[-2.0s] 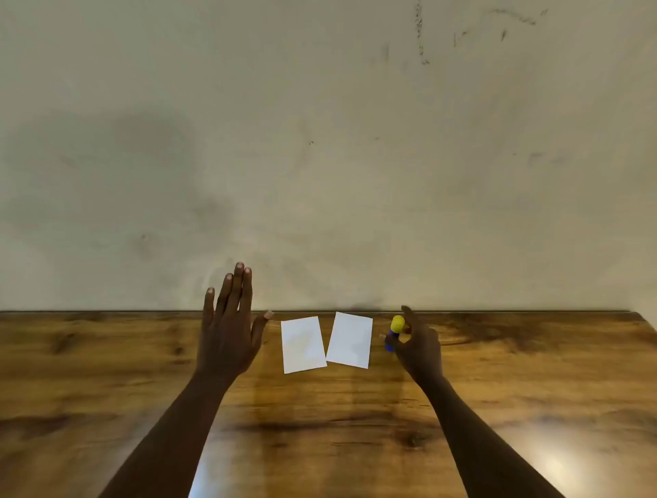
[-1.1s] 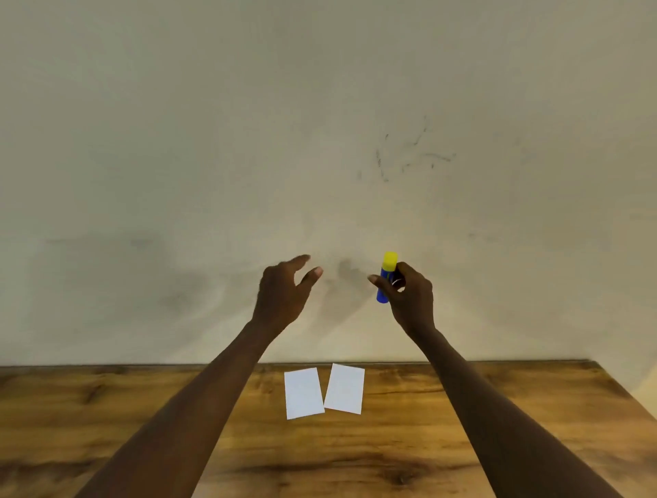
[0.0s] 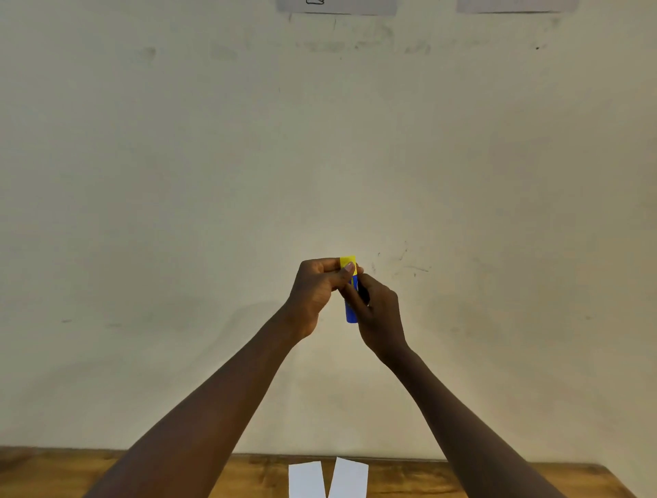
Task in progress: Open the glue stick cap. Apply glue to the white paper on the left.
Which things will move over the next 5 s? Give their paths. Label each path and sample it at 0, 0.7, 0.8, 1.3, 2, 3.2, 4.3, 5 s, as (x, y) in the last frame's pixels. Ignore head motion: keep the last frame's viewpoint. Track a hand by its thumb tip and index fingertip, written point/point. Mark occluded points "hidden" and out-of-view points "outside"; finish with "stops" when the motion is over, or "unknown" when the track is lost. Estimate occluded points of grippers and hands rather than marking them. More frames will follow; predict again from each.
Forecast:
blue glue stick: (351, 298) (357, 285) (361, 280) (345, 268) (353, 266) (341, 269) (348, 269) (340, 265)
yellow glue stick cap: (348, 264) (320, 250) (324, 253) (304, 241) (312, 232) (308, 235) (314, 235) (303, 232)
left hand: (353, 264)/(361, 266) (320, 244)/(342, 249) (325, 242)/(342, 250) (350, 245)/(320, 241) (358, 246)/(330, 234) (345, 248)/(326, 237) (352, 249)/(329, 237) (347, 248)/(320, 234)
right hand: (341, 281)/(343, 294) (348, 273)/(349, 284) (347, 273)/(351, 279) (328, 291)/(352, 275) (342, 280)/(373, 258) (343, 292)/(354, 266) (333, 291)/(365, 258) (322, 296)/(364, 256)

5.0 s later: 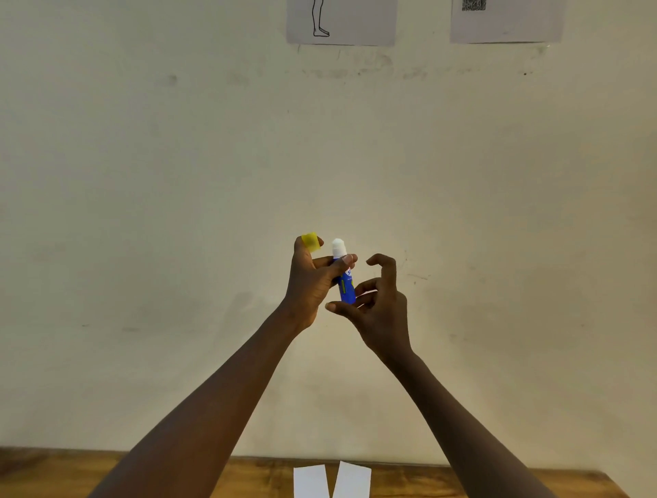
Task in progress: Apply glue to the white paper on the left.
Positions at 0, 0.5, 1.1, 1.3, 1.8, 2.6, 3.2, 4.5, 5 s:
blue glue stick: (344, 272) (341, 272) (339, 275) (339, 274) (341, 282) (339, 422) (347, 466) outside outside
yellow glue stick cap: (310, 242) (308, 244) (307, 246) (309, 247) (313, 257) (305, 403) (303, 484) outside outside
white paper sheet: (311, 483) (311, 483) (311, 483) (311, 483) (311, 483) (311, 483) (313, 484) outside outside
left hand: (350, 257)/(325, 244) (347, 258)/(323, 246) (344, 260)/(321, 249) (344, 261)/(323, 250) (348, 272)/(325, 256) (334, 420)/(318, 406) outside/(295, 473) outside outside
right hand: (327, 300)/(365, 264) (332, 291)/(361, 264) (329, 300)/(369, 261) (339, 300)/(360, 264) (337, 308)/(361, 268) (334, 434)/(329, 416) (337, 483)/(332, 473) outside/(325, 495) outside

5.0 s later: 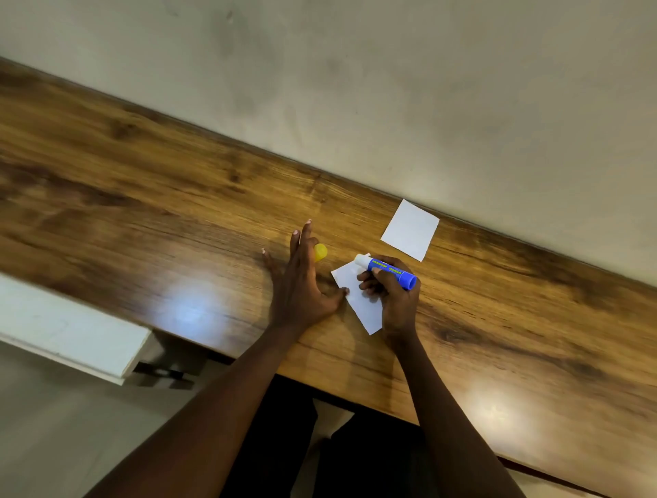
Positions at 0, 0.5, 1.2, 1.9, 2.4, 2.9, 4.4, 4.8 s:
blue glue stick: (387, 272) (373, 265) (369, 267) (403, 257) (387, 294) (409, 277) (420, 264) (411, 287)
left hand: (348, 288)/(317, 225) (355, 290)/(328, 229) (358, 292)/(327, 218) (355, 291)/(331, 228) (356, 287)/(322, 222) (356, 293)/(332, 226) (356, 291)/(335, 231) (356, 291)/(334, 231)
right hand: (375, 268)/(369, 259) (353, 267)/(360, 264) (351, 268)/(353, 268) (394, 248)/(396, 245) (364, 301)/(381, 273) (384, 270)/(384, 259) (404, 261)/(408, 266) (395, 279)/(411, 265)

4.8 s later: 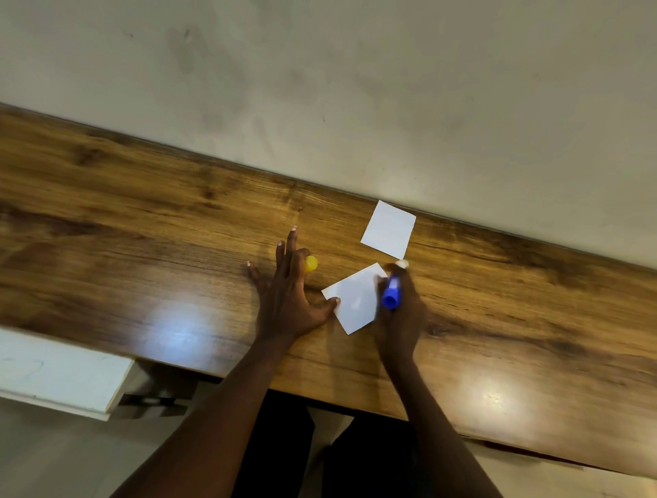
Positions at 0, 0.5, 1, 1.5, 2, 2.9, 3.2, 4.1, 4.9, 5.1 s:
blue glue stick: (394, 286) (365, 290) (366, 273) (348, 274) (373, 262) (366, 305) (380, 298) (359, 290) (385, 280) (397, 278)
right hand: (378, 280)/(392, 265) (360, 319)/(345, 280) (348, 276)/(348, 275) (328, 275)/(338, 272) (356, 263)/(368, 267) (361, 320)/(352, 285) (371, 315)/(361, 278) (340, 286)/(344, 287) (371, 277)/(375, 276) (381, 276)/(385, 274)

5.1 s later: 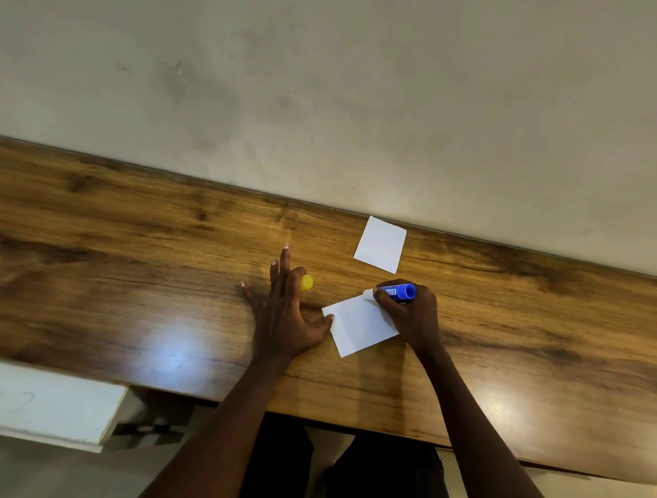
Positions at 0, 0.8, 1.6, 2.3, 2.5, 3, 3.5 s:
blue glue stick: (391, 293) (400, 309) (368, 290) (364, 290) (381, 287) (409, 288) (386, 308)
white paper sheet: (361, 323) (359, 321) (350, 325) (353, 324) (353, 324) (353, 324) (349, 318)
left hand: (334, 315)/(308, 261) (335, 312)/(309, 260) (333, 318)/(306, 271) (334, 317)/(306, 268) (334, 317)/(306, 268) (333, 316)/(308, 268) (341, 302)/(300, 253)
right hand: (375, 291)/(379, 288) (374, 309)/(388, 290) (354, 282)/(351, 279) (350, 285)/(355, 286) (367, 282)/(371, 285) (395, 283)/(396, 278) (365, 304)/(373, 287)

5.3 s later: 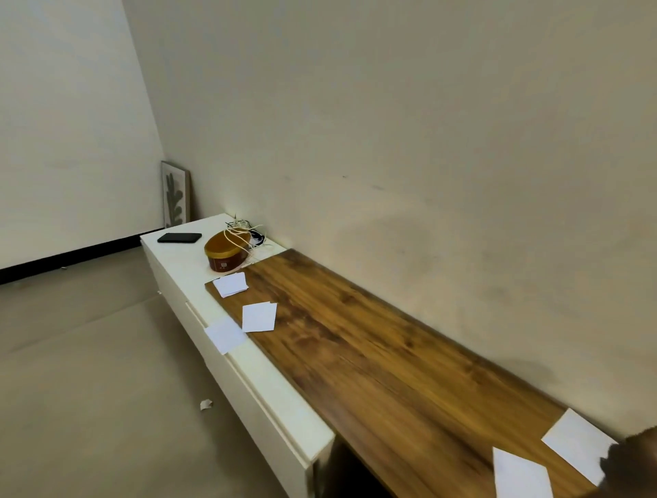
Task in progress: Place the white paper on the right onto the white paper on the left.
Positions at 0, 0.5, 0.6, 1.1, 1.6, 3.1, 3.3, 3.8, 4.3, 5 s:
white paper sheet: (580, 445) (580, 445) (580, 445) (580, 445) (580, 445) (553, 439) (546, 437) (553, 441) (554, 439) (530, 491)

